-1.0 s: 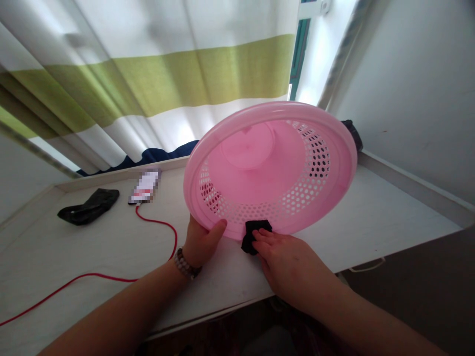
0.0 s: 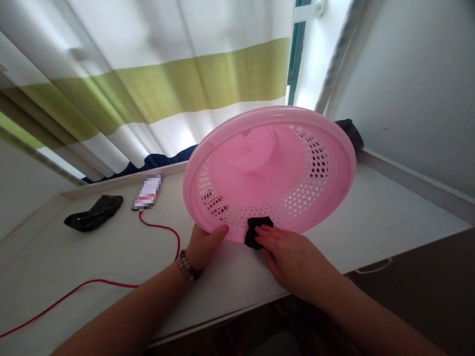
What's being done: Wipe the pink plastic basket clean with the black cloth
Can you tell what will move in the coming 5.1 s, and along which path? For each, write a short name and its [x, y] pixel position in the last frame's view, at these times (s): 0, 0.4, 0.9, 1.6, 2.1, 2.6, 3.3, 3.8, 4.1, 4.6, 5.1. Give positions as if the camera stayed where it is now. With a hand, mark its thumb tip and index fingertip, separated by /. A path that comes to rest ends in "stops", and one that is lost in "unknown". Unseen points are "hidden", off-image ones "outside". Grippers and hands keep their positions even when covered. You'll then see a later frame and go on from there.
black cloth: [255, 230] [255, 231] [251, 231] [263, 231] [252, 233] [266, 231] [270, 231] [260, 232] [254, 233] [261, 235] [254, 235]
left hand: [226, 224]/[220, 206] [227, 224]/[222, 207] [228, 225]/[224, 208] [232, 227]/[223, 205] [236, 228]/[228, 206] [233, 227]/[226, 204] stops
right hand: [265, 250]/[254, 240] [264, 251]/[253, 240] [258, 252]/[249, 239] [277, 251]/[262, 241] [265, 254]/[250, 242] [277, 252]/[264, 242] [278, 251]/[268, 239] [267, 253]/[257, 241] [263, 253]/[253, 240] [271, 256]/[258, 242] [264, 255]/[253, 243]

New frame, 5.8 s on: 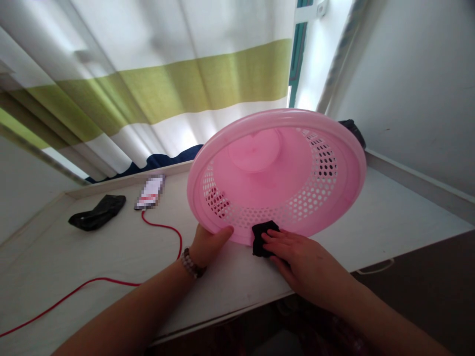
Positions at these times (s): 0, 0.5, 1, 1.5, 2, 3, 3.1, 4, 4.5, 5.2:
pink plastic basket: [276, 177] [279, 177] [278, 173] [273, 174] [266, 185] [262, 188] stops
black cloth: [263, 237] [259, 237] [257, 233] [258, 231] [254, 230] [262, 231] [263, 231] [260, 232] stops
left hand: [232, 227]/[227, 207] [231, 224]/[226, 206] [232, 223]/[226, 203] [233, 224]/[225, 201] [230, 222]/[221, 200] [204, 194]/[168, 153] [201, 182]/[168, 134] [198, 156]/[194, 141] [199, 155]/[198, 141] [202, 156]/[204, 133]
right hand: [274, 257]/[261, 247] [273, 259]/[259, 249] [272, 251]/[258, 242] [272, 248]/[259, 238] [263, 250]/[251, 238] [273, 249]/[259, 240] [272, 250]/[258, 241] [266, 253]/[256, 246] stops

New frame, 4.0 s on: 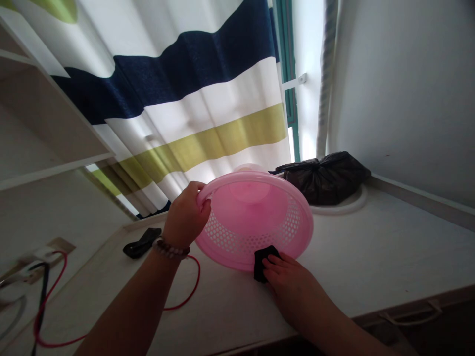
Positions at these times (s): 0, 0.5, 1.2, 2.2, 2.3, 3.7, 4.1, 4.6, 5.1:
pink plastic basket: [254, 220] [255, 220] [255, 220] [249, 220] [250, 220] [273, 206] [273, 205] [271, 202] [268, 203]
left hand: [209, 200]/[206, 190] [210, 199]/[210, 190] [211, 200]/[213, 185] [206, 206]/[208, 188] [207, 208]/[208, 187] [241, 251]/[223, 229] [234, 247]/[217, 226] [240, 252]/[226, 228] [237, 251]/[225, 228]
right hand: [268, 282]/[260, 275] [268, 283]/[260, 274] [267, 283]/[259, 274] [267, 286]/[257, 277] [267, 286]/[258, 277] [264, 274]/[255, 264] [275, 273]/[268, 264] [273, 274]/[264, 265] [269, 278]/[260, 268]

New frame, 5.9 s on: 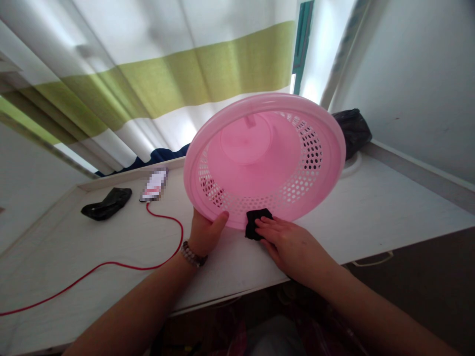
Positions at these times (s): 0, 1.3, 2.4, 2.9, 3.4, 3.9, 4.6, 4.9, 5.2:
pink plastic basket: [264, 160] [265, 157] [268, 156] [268, 156] [269, 157] [279, 160] [270, 162] [264, 165] [264, 163]
black cloth: [256, 222] [257, 223] [257, 223] [257, 223] [257, 223] [256, 224] [243, 220] [246, 219] [256, 217]
left hand: [227, 212]/[215, 191] [229, 213]/[226, 198] [230, 213]/[228, 198] [229, 212]/[228, 197] [229, 213]/[227, 199] [235, 216]/[225, 192] [234, 214]/[227, 192] [231, 213]/[224, 192] [233, 214]/[224, 190]
right hand: [263, 241]/[253, 231] [266, 242]/[255, 232] [265, 242]/[255, 232] [265, 243]/[255, 232] [265, 242]/[255, 232] [267, 241]/[255, 232] [254, 236]/[242, 227] [256, 235]/[246, 226] [266, 233]/[256, 225]

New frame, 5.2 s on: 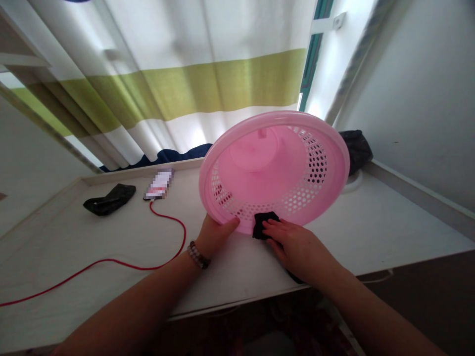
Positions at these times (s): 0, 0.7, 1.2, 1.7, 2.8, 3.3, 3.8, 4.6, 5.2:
black cloth: [263, 223] [267, 224] [246, 226] [266, 226] [251, 229] [269, 229] [254, 230] [250, 227] [266, 228]
left hand: [240, 219]/[232, 195] [240, 218]/[235, 202] [240, 218]/[239, 208] [239, 218]/[235, 203] [239, 218]/[235, 201] [239, 218]/[235, 202] [239, 219]/[235, 202] [239, 220]/[237, 204] [239, 219]/[233, 199]
right hand: [272, 240]/[261, 232] [273, 241]/[265, 232] [252, 244]/[245, 234] [273, 244]/[265, 236] [256, 248]/[249, 238] [274, 247]/[265, 238] [262, 248]/[251, 239] [257, 243]/[247, 235] [277, 245]/[264, 234]

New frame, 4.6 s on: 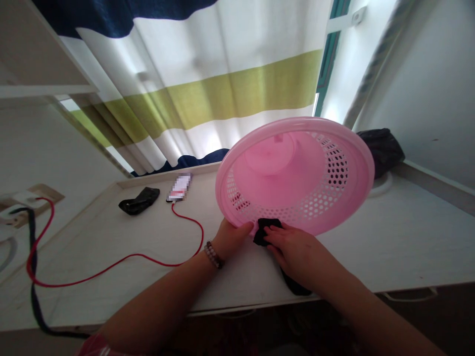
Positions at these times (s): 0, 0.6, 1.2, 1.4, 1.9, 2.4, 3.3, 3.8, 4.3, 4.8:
black cloth: [265, 230] [282, 232] [270, 230] [281, 231] [267, 229] [287, 225] [303, 263] [303, 260] [284, 216] [274, 233]
left hand: [254, 223]/[252, 207] [254, 222]/[248, 202] [254, 223]/[249, 204] [254, 224]/[247, 201] [255, 223]/[251, 206] [250, 222]/[245, 203] [251, 222]/[246, 198] stops
right hand: [272, 247]/[262, 239] [294, 250]/[280, 239] [281, 247]/[269, 236] [292, 249]/[279, 236] [278, 247]/[266, 237] [297, 240]/[287, 232] [279, 231]/[273, 226] [285, 227]/[281, 223] [290, 221]/[284, 201] [286, 247]/[271, 238]

